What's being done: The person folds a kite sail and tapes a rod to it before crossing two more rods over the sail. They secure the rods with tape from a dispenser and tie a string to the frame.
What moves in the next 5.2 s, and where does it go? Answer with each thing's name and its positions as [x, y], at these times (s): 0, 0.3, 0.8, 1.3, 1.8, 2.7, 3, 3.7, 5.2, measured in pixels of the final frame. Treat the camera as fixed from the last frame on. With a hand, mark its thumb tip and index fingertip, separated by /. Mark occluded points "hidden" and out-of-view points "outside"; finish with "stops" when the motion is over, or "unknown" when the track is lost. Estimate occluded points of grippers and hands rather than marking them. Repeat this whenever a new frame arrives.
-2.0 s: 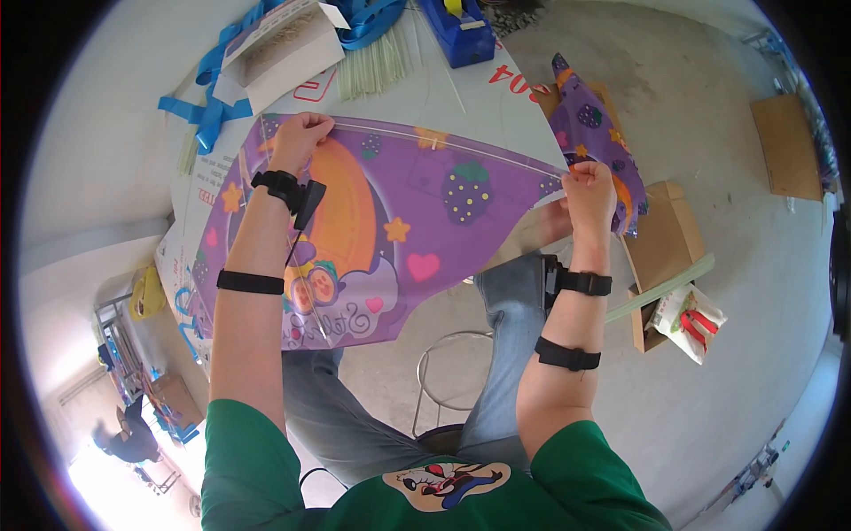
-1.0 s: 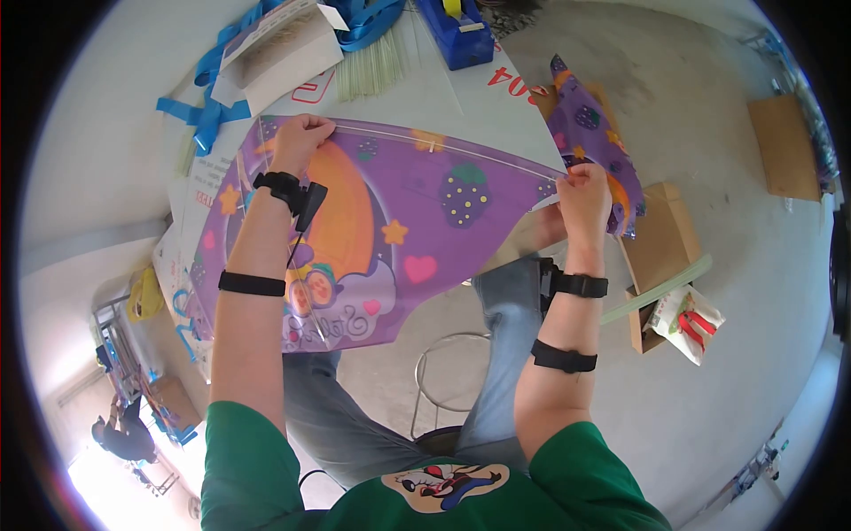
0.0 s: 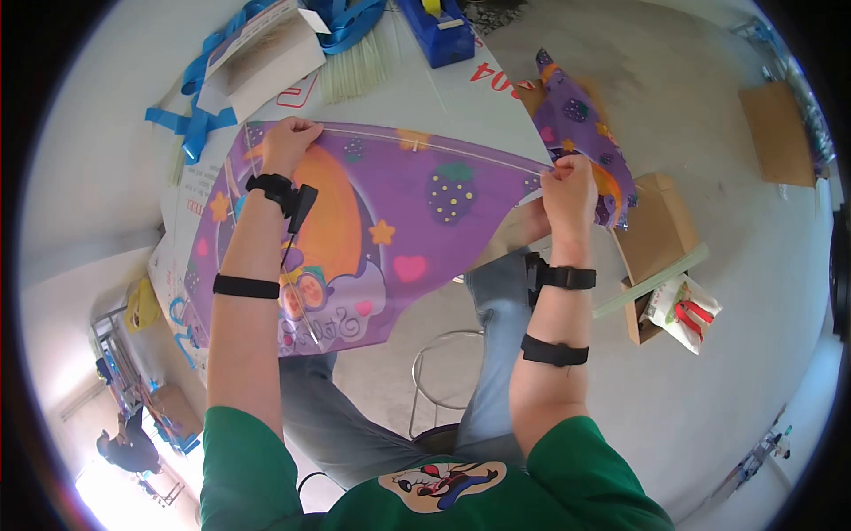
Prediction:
left hand: [320, 127]/[313, 131] [320, 126]/[312, 130] [319, 127]/[308, 128] [320, 127]/[306, 128] [319, 127]/[306, 128] [313, 126]/[306, 127] [294, 126]/[296, 123] [310, 127]/[307, 124] [317, 126]/[306, 128]

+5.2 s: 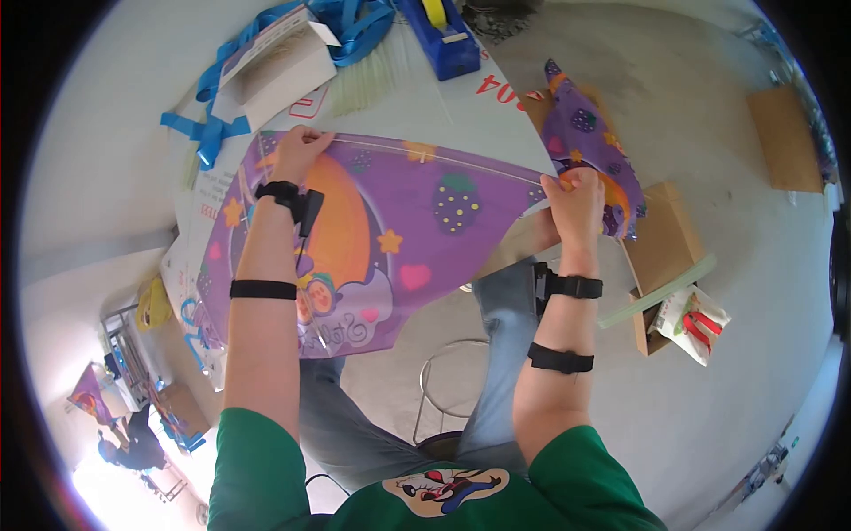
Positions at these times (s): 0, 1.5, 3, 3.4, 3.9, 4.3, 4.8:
purple printed kite sail: [359, 236] [380, 226] [388, 224] [388, 224] [383, 222] [368, 222] [419, 238]
thin white rod with connector: [423, 155] [437, 152] [440, 149] [437, 149] [434, 150] [429, 150] [493, 162]
strip of clear tape: [439, 155] [458, 155] [462, 153] [459, 154] [457, 153] [497, 155] [552, 161]
left hand: [329, 136]/[317, 138] [535, 180]/[541, 170] [542, 179]/[549, 166] [546, 183]/[548, 168] [545, 185]/[544, 174] [544, 177]/[540, 159] [544, 158]/[542, 140]
right hand: [550, 182]/[571, 176] [560, 179]/[569, 171] [556, 175]/[566, 167] [556, 175]/[565, 169] [558, 177]/[567, 173] [560, 180]/[567, 175] [580, 181]/[581, 169]

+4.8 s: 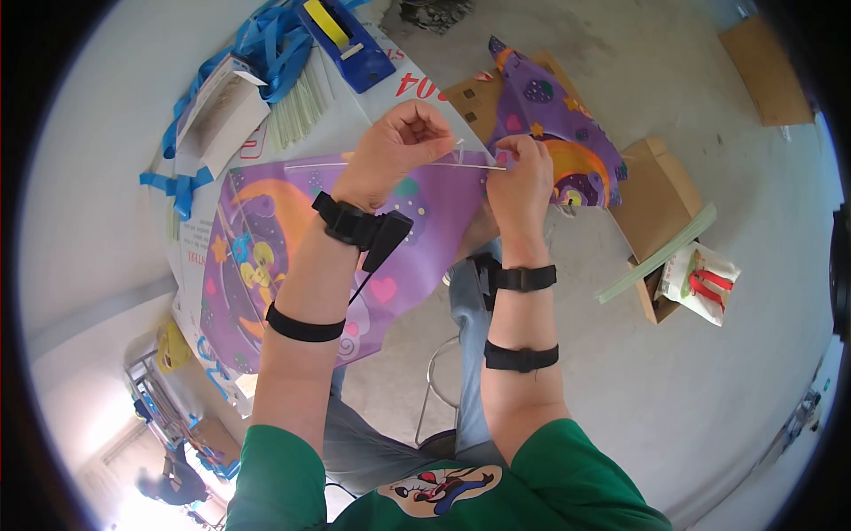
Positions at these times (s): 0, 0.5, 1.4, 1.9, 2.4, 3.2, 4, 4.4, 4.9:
purple printed kite sail: [362, 252] [292, 254] [343, 266] [296, 256] [290, 259] [341, 253] [334, 252] [323, 254] [317, 257]
thin white rod with connector: [412, 163] [367, 160] [393, 152] [389, 165] [409, 200] [397, 182] [391, 168] [391, 173] [381, 168]
strip of clear tape: [459, 149] [443, 141] [412, 128] [426, 152] [431, 188] [374, 174] [304, 159] [266, 160] [233, 162]
left hand: [449, 149]/[442, 130] [459, 141]/[454, 122] [399, 128]/[377, 124] [417, 147]/[398, 139] [426, 187]/[408, 171] [332, 168]/[312, 163] [200, 166]/[200, 166] [165, 177]/[169, 176] [143, 182]/[146, 190]
right hand: [513, 159]/[510, 146] [496, 147]/[492, 143] [483, 157]/[486, 152] [471, 169]/[467, 137] [457, 190]/[447, 170] [462, 185]/[470, 183] [491, 176]/[500, 177] [493, 176]/[504, 177] [502, 171]/[511, 174]

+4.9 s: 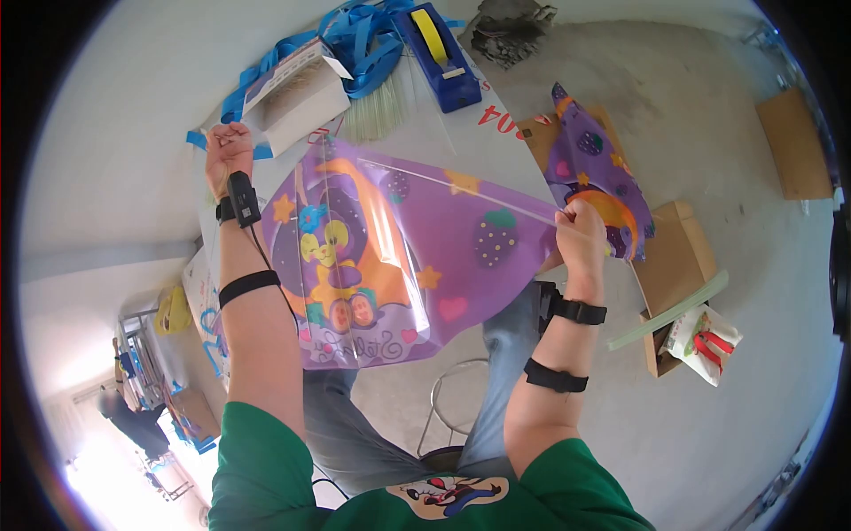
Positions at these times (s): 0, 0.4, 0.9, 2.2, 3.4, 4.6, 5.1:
purple printed kite sail: [392, 255] [378, 254] [372, 253] [206, 518] [334, 314] [394, 263] [394, 263]
thin white rod with connector: [453, 187] [441, 201] [453, 176] [326, 324] outside [481, 184] [500, 156]
strip of clear tape: [306, 143] hidden hidden hidden outside [695, 224] [688, 206]
left hand: [208, 135]/[209, 145] [190, 140]/[194, 138] [176, 145]/[180, 142] unknown
right hand: [561, 214]/[568, 218] [558, 213]/[567, 219] [557, 213]/[564, 218] [581, 265]/[599, 249] outside [766, 256]/[776, 255] [752, 237]/[751, 243]

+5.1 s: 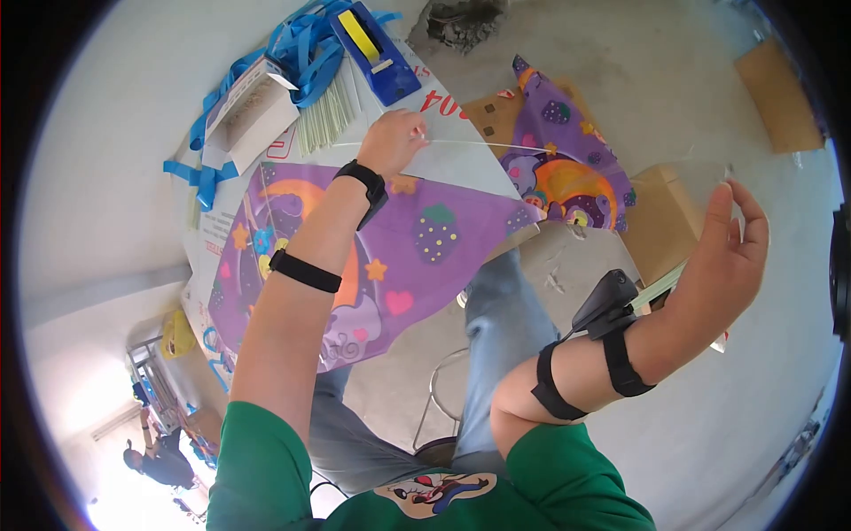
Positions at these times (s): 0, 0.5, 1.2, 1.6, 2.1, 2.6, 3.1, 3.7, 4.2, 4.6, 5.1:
thin white rod with connector: [432, 141] [407, 140] [412, 192] [408, 189] [414, 187] [417, 187] [381, 194] [381, 194] [369, 197] [373, 197] [356, 185]
strip of clear tape: [638, 158] [678, 167] [689, 167] [689, 161] [686, 160] [697, 164] [698, 157] [678, 126] [662, 119] [668, 128] [668, 121]
left hand: [422, 144]/[420, 136] [391, 139]/[393, 141] [396, 191]/[400, 185] [397, 203]/[397, 186] [404, 197]/[401, 186] [399, 197]/[396, 179] [368, 254]/[342, 214] [360, 219]/[357, 192] [368, 207]/[367, 188] [367, 204]/[365, 192] [355, 197]/[351, 184]
right hand: [724, 184]/[726, 193] [730, 190]/[727, 196] [717, 180]/[717, 184] [716, 178]/[719, 188] [713, 176]/[716, 182] [714, 176]/[717, 181] [696, 169]/[716, 169] [652, 152]/[696, 136] [646, 151]/[687, 135] [645, 151]/[683, 133] [631, 150]/[674, 128]

